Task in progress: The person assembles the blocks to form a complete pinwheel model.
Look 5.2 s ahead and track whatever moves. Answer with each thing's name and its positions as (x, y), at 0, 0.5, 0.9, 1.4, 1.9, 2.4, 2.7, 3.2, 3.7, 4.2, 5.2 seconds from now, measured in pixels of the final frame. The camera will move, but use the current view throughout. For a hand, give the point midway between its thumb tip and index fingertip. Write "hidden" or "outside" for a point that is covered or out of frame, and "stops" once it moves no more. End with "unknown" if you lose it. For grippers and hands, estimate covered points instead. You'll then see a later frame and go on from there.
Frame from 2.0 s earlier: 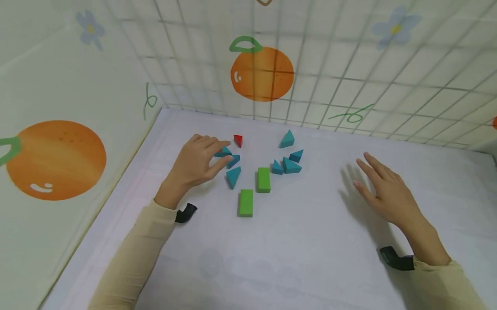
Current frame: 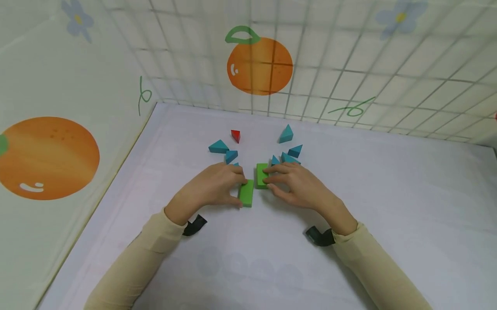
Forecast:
green rectangular block: (262, 176) (262, 172) (262, 170) (261, 166) (257, 165) stops
small blue triangular block: (275, 160) (275, 160) (275, 160) (275, 160) (275, 160) (275, 160) (275, 160) (275, 160) (275, 160) (275, 160) (265, 164)
left hand: (243, 195) (243, 192) (243, 192) (244, 192) (245, 191) (246, 191) (246, 191) (246, 190) (247, 186) (251, 185) (253, 188)

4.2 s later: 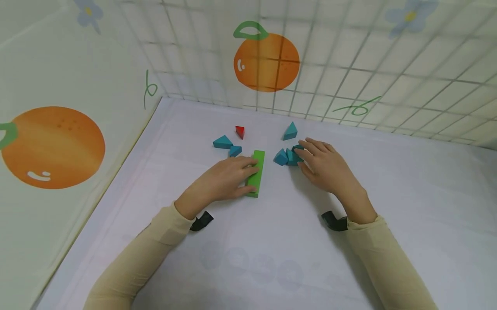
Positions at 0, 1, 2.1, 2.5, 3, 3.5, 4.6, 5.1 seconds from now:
small blue triangular block: (280, 158) (276, 157) (267, 145) (267, 145) (264, 145) (260, 145) hidden (257, 145)
right hand: (297, 157) (279, 166) (269, 151) (267, 152) (263, 153) (260, 155) unknown

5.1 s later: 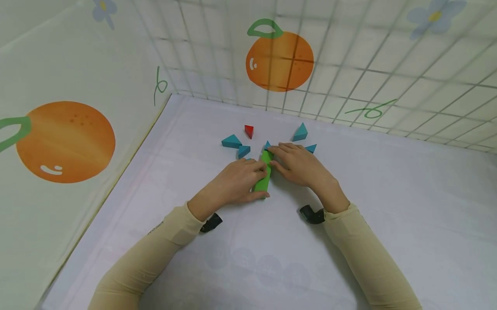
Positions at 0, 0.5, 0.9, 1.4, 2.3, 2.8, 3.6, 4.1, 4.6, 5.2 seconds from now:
large blue triangular block: hidden hidden hidden hidden (300, 160) (300, 159) (287, 156) (280, 151) (277, 149) (275, 147)
right hand: (268, 157) (267, 158) (267, 158) (267, 158) (296, 146) (299, 162) (286, 163) (281, 160) (279, 159) (277, 157)

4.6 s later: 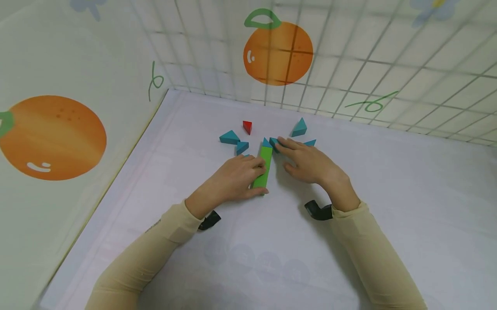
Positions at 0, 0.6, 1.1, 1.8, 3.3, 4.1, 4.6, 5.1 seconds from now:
right hand: (278, 155) (276, 152) (274, 152) (272, 152) (271, 153) (306, 142) (312, 154) (309, 154)

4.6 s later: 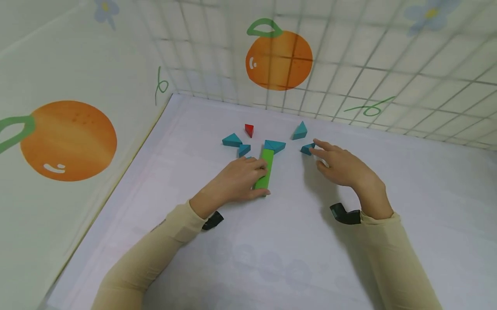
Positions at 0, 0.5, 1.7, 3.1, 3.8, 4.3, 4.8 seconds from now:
small blue triangular block: (308, 149) (303, 149) (294, 145) (288, 142) (283, 137) stops
right hand: (312, 156) (308, 156) (297, 153) (292, 151) (287, 144) (286, 142) (284, 141)

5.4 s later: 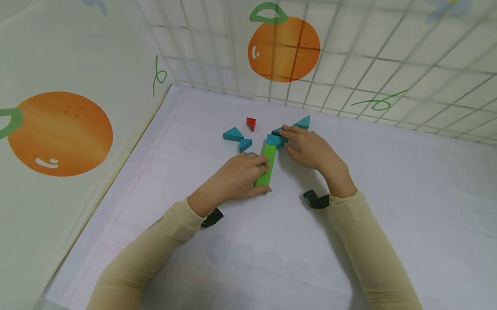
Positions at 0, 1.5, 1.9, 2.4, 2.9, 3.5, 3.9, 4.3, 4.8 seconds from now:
large blue triangular block: (303, 123) (303, 123) (303, 123) (303, 123) (301, 124) (294, 122) (291, 122) stops
right hand: (281, 139) (278, 140) (278, 140) (285, 135) (297, 131) (290, 132) (287, 131) (286, 131) (281, 130)

